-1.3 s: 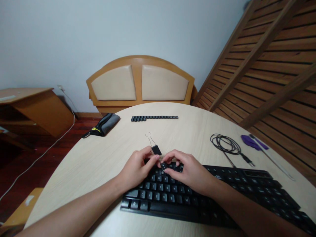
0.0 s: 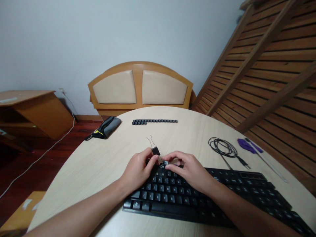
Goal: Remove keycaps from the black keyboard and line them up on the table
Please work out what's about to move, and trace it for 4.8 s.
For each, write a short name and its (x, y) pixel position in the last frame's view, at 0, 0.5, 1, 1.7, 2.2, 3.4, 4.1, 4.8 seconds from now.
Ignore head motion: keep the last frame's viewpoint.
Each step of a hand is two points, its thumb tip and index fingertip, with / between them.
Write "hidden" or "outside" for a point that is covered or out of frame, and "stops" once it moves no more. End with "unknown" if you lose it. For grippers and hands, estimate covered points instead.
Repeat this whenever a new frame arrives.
black keycap: (166, 163) (167, 149) (153, 124) (149, 122) stops
right hand: (166, 166)/(164, 161) (168, 151)/(166, 147) (153, 125)/(152, 123) (149, 124)/(150, 121) (148, 124)/(149, 121) (159, 139)/(157, 132) (167, 182)/(162, 164) (165, 180)/(160, 169)

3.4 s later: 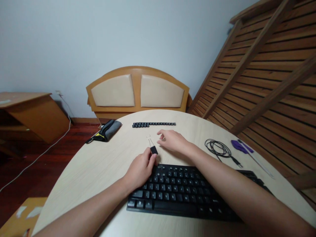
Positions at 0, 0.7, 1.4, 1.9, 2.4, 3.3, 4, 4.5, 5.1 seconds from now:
black wire keycap puller: (154, 150) (155, 152) (159, 154) (157, 157) (158, 159) (153, 156) (155, 158) (157, 160) (160, 165)
left hand: (156, 155)/(156, 159) (158, 157)/(155, 162) (161, 158)/(159, 165) (160, 161)/(160, 168) (160, 162)/(161, 168) (157, 159)/(158, 165) (158, 161)/(159, 168) (160, 163)/(161, 170) (162, 168)/(162, 173)
right hand: (159, 141)/(157, 134) (168, 182)/(163, 165) (166, 180)/(161, 170) (166, 176)/(162, 169) (167, 173)/(163, 170) (167, 168)/(162, 169) stops

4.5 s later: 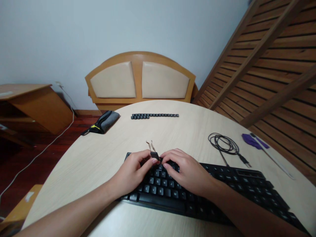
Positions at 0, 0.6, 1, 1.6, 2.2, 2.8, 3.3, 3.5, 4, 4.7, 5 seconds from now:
black wire keycap puller: (155, 155) (158, 161) (159, 162) (156, 156) (155, 155) (155, 155) (156, 155) (154, 153) (155, 154) (155, 154) (156, 157)
left hand: (158, 159)/(159, 165) (160, 164)/(160, 169) (160, 166)/(161, 169) (157, 161)/(156, 166) (157, 159)/(156, 166) (157, 159)/(156, 166) (157, 158)/(156, 165) (157, 157)/(156, 164) (158, 158)/(156, 164) (158, 159)/(157, 165) (158, 161)/(158, 166)
right hand: (166, 164)/(162, 166) (165, 164)/(161, 166) (165, 164)/(160, 165) (165, 166)/(160, 166) (163, 169)/(160, 166) (162, 168)/(159, 166) (163, 168)/(159, 166) (162, 168)/(160, 165) (164, 169)/(161, 165) (163, 173)/(161, 166) (161, 173)/(160, 167)

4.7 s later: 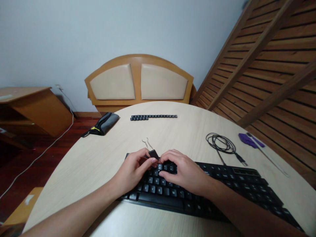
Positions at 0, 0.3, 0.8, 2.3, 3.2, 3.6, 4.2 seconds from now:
black keycap: (160, 167) (160, 167) (159, 170) (158, 127) (151, 118) stops
left hand: (156, 159)/(156, 164) (157, 161)/(156, 166) (157, 161)/(157, 166) (153, 153)/(154, 160) stops
right hand: (161, 172)/(160, 166) (160, 172)/(159, 166) (160, 175)/(160, 168) (159, 128)/(158, 126) (152, 119)/(151, 117) (152, 119)/(150, 117) (153, 121)/(151, 114)

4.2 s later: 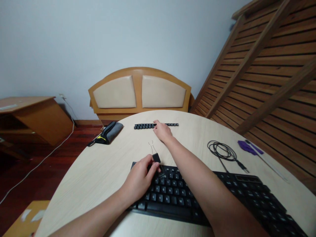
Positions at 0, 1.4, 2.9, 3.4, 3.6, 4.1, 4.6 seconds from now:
black wire keycap puller: (156, 158) (161, 163) (160, 166) (163, 170) (163, 171) (162, 169) (163, 169)
black keyboard: (203, 199) (204, 200) (202, 206) stops
left hand: (159, 162)/(159, 169) (164, 167)/(164, 172) (163, 169)/(163, 177) (166, 174)/(164, 182) stops
right hand: (156, 130)/(154, 123) (175, 166)/(172, 169) (171, 184)/(166, 178) stops

